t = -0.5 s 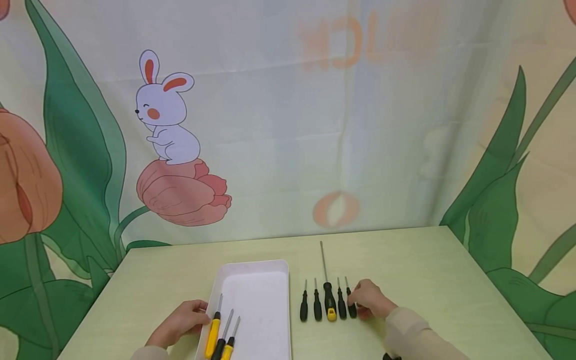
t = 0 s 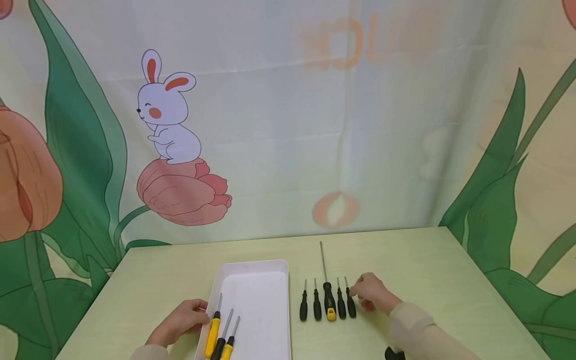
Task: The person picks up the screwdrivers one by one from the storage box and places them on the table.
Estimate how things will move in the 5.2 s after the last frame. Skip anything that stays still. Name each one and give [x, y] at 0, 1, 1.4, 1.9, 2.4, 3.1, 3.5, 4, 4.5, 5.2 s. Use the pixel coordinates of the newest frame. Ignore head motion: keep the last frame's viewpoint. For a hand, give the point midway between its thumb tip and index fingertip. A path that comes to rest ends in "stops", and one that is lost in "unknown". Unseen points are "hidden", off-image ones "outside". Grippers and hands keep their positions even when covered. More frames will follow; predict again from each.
right hand: [340, 278] [315, 275] [302, 280] [284, 290] [265, 299] [244, 315] [236, 321] [231, 328] [229, 330] [228, 332]

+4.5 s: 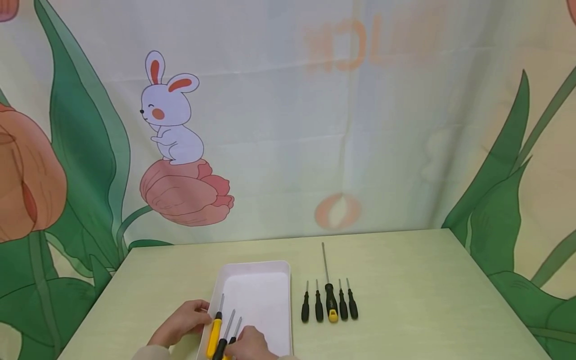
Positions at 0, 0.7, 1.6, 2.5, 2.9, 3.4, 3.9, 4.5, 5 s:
yellow-handled screwdriver: [233, 341] [232, 341] [233, 342] [234, 344] [236, 344] [238, 342] [242, 338] [248, 330] [261, 321]
right hand: [231, 330] [229, 333] [230, 332] [230, 337] [232, 338] [235, 336] [240, 332] [247, 322] [257, 312]

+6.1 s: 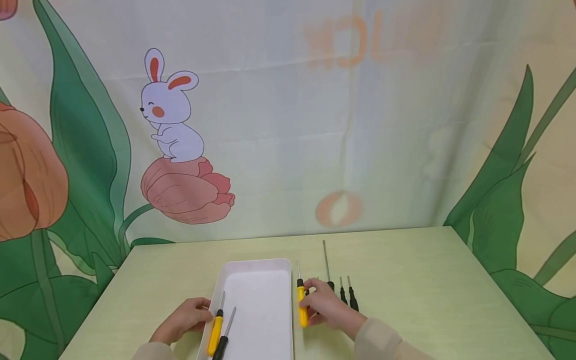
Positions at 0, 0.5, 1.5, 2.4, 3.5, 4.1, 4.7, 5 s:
yellow-handled screwdriver: [301, 292] [317, 282] [345, 274] [359, 282] [358, 289] stops
right hand: [293, 284] [308, 274] [334, 266] [348, 273] [348, 280] stops

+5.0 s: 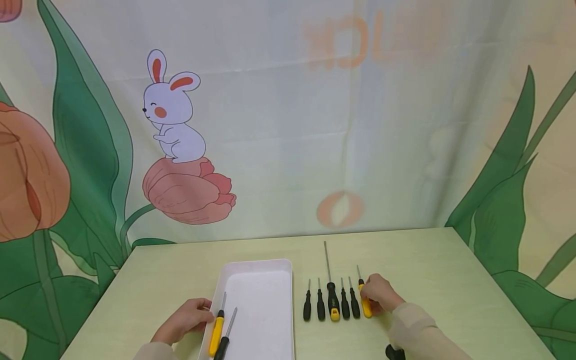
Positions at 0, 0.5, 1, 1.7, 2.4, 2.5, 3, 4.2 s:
right hand: [351, 281] [353, 277] [356, 272] [346, 267] [326, 269] [322, 270] [306, 280] [270, 303]

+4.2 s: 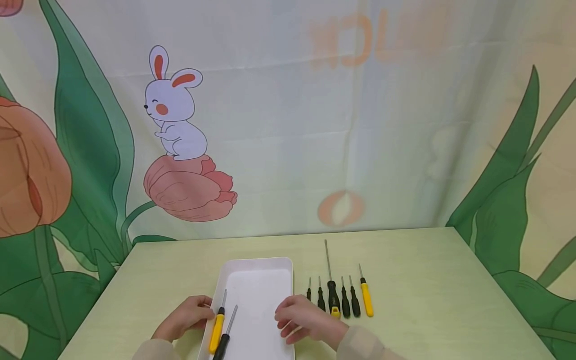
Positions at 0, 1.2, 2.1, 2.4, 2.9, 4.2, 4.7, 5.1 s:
right hand: [271, 301] [245, 318] [229, 326] stops

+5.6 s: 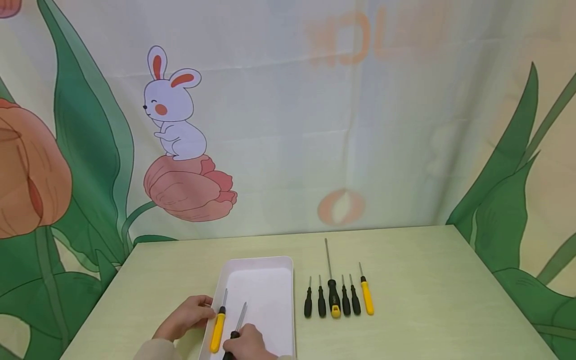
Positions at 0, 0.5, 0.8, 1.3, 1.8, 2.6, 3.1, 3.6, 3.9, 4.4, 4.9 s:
large black-handled screwdriver: [235, 335] [239, 332] [243, 329] [253, 322] [263, 316] [283, 302] [297, 294] [314, 286] [322, 283] [336, 276] [349, 270]
right hand: [229, 327] [235, 324] [240, 319] [248, 312] [257, 306] [276, 290] [288, 282] [303, 276] [310, 273] [323, 266] [334, 261]

